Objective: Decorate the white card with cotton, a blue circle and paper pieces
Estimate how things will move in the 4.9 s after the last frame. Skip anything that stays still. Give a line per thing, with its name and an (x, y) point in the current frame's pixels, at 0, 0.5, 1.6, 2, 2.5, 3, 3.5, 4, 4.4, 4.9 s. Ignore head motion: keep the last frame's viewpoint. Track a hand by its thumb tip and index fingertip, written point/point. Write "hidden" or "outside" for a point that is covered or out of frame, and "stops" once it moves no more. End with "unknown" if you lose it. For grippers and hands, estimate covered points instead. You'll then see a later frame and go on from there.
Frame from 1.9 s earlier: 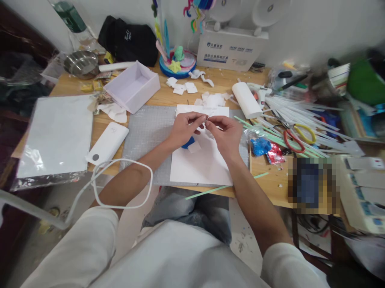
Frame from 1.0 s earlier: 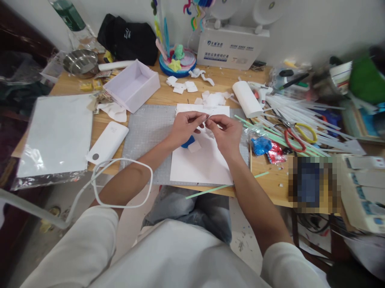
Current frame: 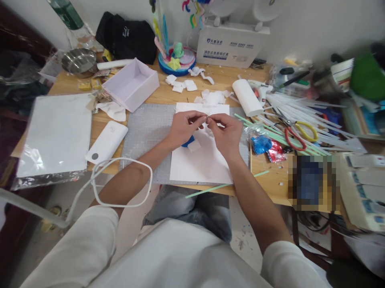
right hand: (207, 119)/(207, 120) (208, 120)/(208, 121) (211, 114)/(213, 117) (212, 114)/(214, 116) (211, 114)/(215, 118) (211, 114)/(214, 117) (208, 117)/(212, 118) (208, 117)/(212, 119) (207, 117)/(211, 118) (208, 120)/(207, 120)

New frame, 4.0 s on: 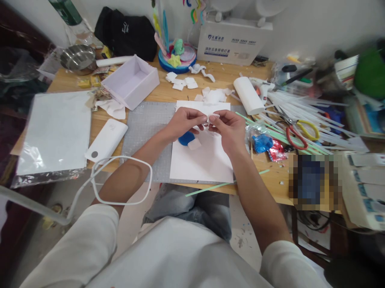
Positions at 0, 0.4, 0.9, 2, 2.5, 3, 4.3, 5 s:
small white tissue paper piece: (209, 118) (209, 119) (208, 117) (208, 116) (211, 118) (208, 119) (208, 118) (202, 113)
left hand: (210, 119)/(207, 123) (210, 120)/(207, 124) (208, 117)/(206, 121) (210, 119)/(207, 123) (212, 116)/(207, 121) (210, 122)/(210, 124) (209, 114)/(203, 122) (202, 108)/(198, 118)
right hand: (208, 115)/(212, 117) (208, 115)/(212, 116) (208, 118)/(207, 118) (207, 118)/(208, 118) (214, 117)/(210, 121) (212, 117)/(210, 122) (214, 112)/(215, 120) (220, 109)/(219, 118)

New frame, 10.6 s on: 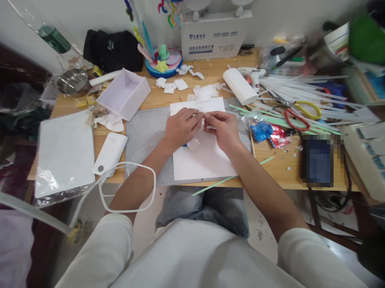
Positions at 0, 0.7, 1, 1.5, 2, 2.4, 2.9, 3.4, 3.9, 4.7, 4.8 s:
left hand: (200, 119)/(202, 115) (200, 119)/(202, 117) (202, 117)/(202, 119) (200, 118)/(200, 120) (200, 118)/(202, 120) (199, 116)/(201, 120) (199, 115)/(200, 120) (194, 109)/(194, 116) (198, 111)/(199, 116) (205, 118)/(204, 120) (205, 118)/(204, 120)
right hand: (202, 115)/(204, 117) (202, 116)/(204, 118) (202, 117)/(204, 119) (204, 118)/(203, 121) (203, 117)/(203, 121) (203, 117)/(204, 120) (204, 115)/(206, 118) (228, 99)/(227, 108) (202, 114)/(206, 110) (204, 113)/(205, 115) (204, 113)/(205, 115)

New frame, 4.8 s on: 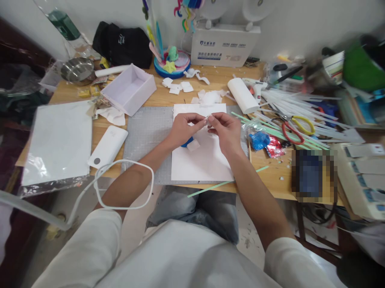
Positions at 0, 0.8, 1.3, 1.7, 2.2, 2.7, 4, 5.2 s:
left hand: (208, 121)/(206, 124) (205, 120)/(206, 121) (201, 122)/(205, 123) (200, 122)/(204, 122) (199, 122)/(203, 122) (203, 121)/(205, 124) (205, 117)/(203, 123) (206, 117)/(204, 120)

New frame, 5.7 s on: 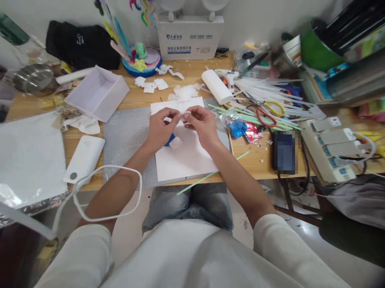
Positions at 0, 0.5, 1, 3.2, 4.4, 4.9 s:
small white tissue paper piece: (182, 117) (182, 117) (183, 118) (182, 113) (175, 108) (183, 113)
left hand: (181, 114)/(180, 118) (181, 115)/(182, 119) (181, 116)/(181, 119) (178, 114)/(179, 118) (176, 115)/(174, 103) (182, 115)/(180, 115)
right hand: (182, 111)/(187, 114) (182, 114)/(187, 114) (183, 113)/(188, 111) (188, 114)/(189, 117) (192, 95)/(191, 96) (184, 111)/(185, 108)

